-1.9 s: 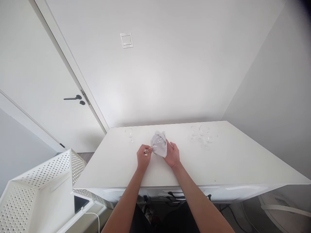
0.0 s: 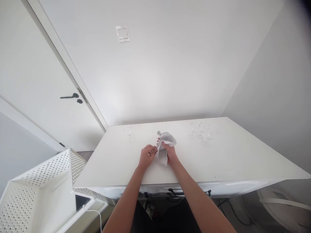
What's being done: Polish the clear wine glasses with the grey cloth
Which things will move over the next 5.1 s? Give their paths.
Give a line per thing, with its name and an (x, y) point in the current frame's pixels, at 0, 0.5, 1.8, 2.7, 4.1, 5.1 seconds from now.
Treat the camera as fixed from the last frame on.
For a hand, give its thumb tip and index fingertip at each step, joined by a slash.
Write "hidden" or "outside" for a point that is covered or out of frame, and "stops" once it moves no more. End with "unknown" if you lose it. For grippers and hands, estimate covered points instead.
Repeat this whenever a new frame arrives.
grey cloth: (164, 147) (164, 145) (166, 147) (162, 153) (157, 159) (163, 156)
clear wine glass: (161, 144) (161, 146) (161, 145) (162, 143) (146, 145) (146, 145)
left hand: (156, 150)/(158, 149) (153, 149)/(158, 147) (155, 149)/(159, 149) (148, 145)/(150, 142) (150, 147)/(144, 139) (151, 146)/(142, 137)
right hand: (162, 143)/(161, 138) (161, 146)/(164, 139) (172, 138)/(163, 139) (160, 142)/(158, 146) (154, 147)/(153, 148) (164, 147)/(163, 146)

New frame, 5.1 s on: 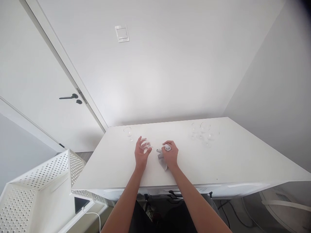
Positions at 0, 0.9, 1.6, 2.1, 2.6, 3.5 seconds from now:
grey cloth: (163, 157) (153, 156) (166, 154) (198, 154) (199, 152) (200, 151)
clear wine glass: (146, 146) (146, 144) (163, 140) (198, 139) stops
left hand: (151, 147)/(142, 137) (150, 145)/(143, 137) (149, 145)/(142, 139) (148, 145)/(147, 144) (147, 144)/(148, 147) (145, 145)/(147, 147)
right hand: (164, 147)/(163, 147) (155, 160)/(148, 155) (168, 157)/(164, 151) (199, 155)/(195, 150) (201, 154)/(198, 149) (201, 153)/(199, 149)

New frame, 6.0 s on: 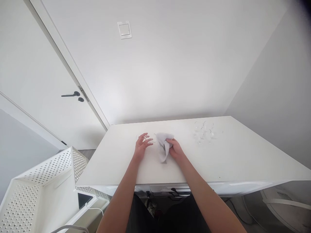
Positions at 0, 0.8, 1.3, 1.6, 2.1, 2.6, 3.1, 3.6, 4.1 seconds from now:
grey cloth: (164, 146) (156, 143) (160, 143) (156, 144) (158, 143) (158, 143) (159, 143) (167, 141) (169, 139)
clear wine glass: (148, 140) (149, 141) (151, 141) (150, 140) (150, 141) (150, 141) (151, 141) (158, 140) (160, 140)
left hand: (147, 140)/(147, 134) (154, 144)/(153, 137) (154, 143)/(153, 137) (151, 141)/(152, 138) (152, 142)/(153, 137) (152, 142)/(153, 137) (151, 141)/(152, 137) (151, 140)/(149, 134) (155, 144)/(156, 144)
right hand: (166, 139)/(165, 137) (156, 150)/(158, 134) (159, 144)/(160, 133) (156, 149)/(155, 136) (160, 149)/(158, 135) (161, 148)/(158, 135) (158, 146)/(157, 138) (165, 140)/(167, 135) (171, 136)/(174, 131)

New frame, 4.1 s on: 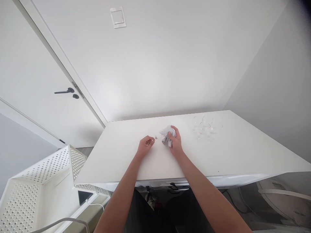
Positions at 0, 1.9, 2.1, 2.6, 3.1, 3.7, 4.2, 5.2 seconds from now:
grey cloth: (168, 135) hidden (162, 133) (162, 138) (158, 138) (157, 139) (155, 148) (157, 136)
clear wine glass: (159, 137) (158, 135) (159, 137) (159, 138) (158, 135) (159, 130) (152, 137) (147, 136)
left hand: (154, 140)/(154, 141) (152, 139)/(152, 142) (154, 141)/(154, 143) (155, 143)/(155, 145) (155, 141)/(157, 144) (149, 140)/(150, 136) (147, 135)/(152, 134) (151, 139)/(145, 132)

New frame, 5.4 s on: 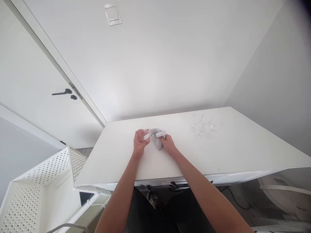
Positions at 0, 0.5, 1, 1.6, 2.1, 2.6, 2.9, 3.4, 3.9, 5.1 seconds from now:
grey cloth: (158, 137) (160, 138) (162, 137) (163, 138) (163, 138) (163, 137) (155, 143) (152, 144) hidden (153, 146)
clear wine glass: (147, 135) (147, 136) (148, 136) (148, 135) (148, 136) (148, 135) (143, 134) (144, 134) (143, 134) (153, 132)
left hand: (150, 139)/(144, 131) (151, 140)/(145, 132) (151, 140)/(145, 132) (153, 141)/(146, 132) (153, 141)/(146, 132) (152, 141)/(146, 132) (142, 135)/(141, 130) (140, 133)/(142, 130) (136, 133)/(140, 128) (149, 137)/(146, 127)
right hand: (158, 136)/(158, 138) (159, 136)/(158, 136) (162, 134)/(162, 133) (160, 135)/(160, 135) (159, 136)/(161, 134) (160, 136)/(160, 134) (154, 146)/(151, 140) (155, 148)/(148, 149) unknown

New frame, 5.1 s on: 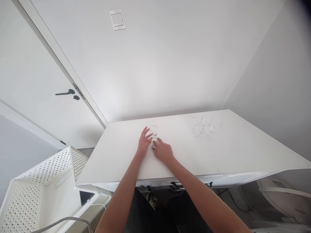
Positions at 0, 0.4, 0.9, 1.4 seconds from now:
grey cloth: (154, 146) (180, 141) (184, 141) (219, 149)
clear wine glass: (154, 133) (186, 127) (189, 125) (189, 125)
left hand: (151, 138)/(148, 128) (148, 135)/(152, 133) (148, 135)/(153, 137) (149, 136)/(153, 138)
right hand: (156, 148)/(155, 143) (181, 142)/(181, 137) (187, 143)/(186, 136) (219, 149)/(222, 144)

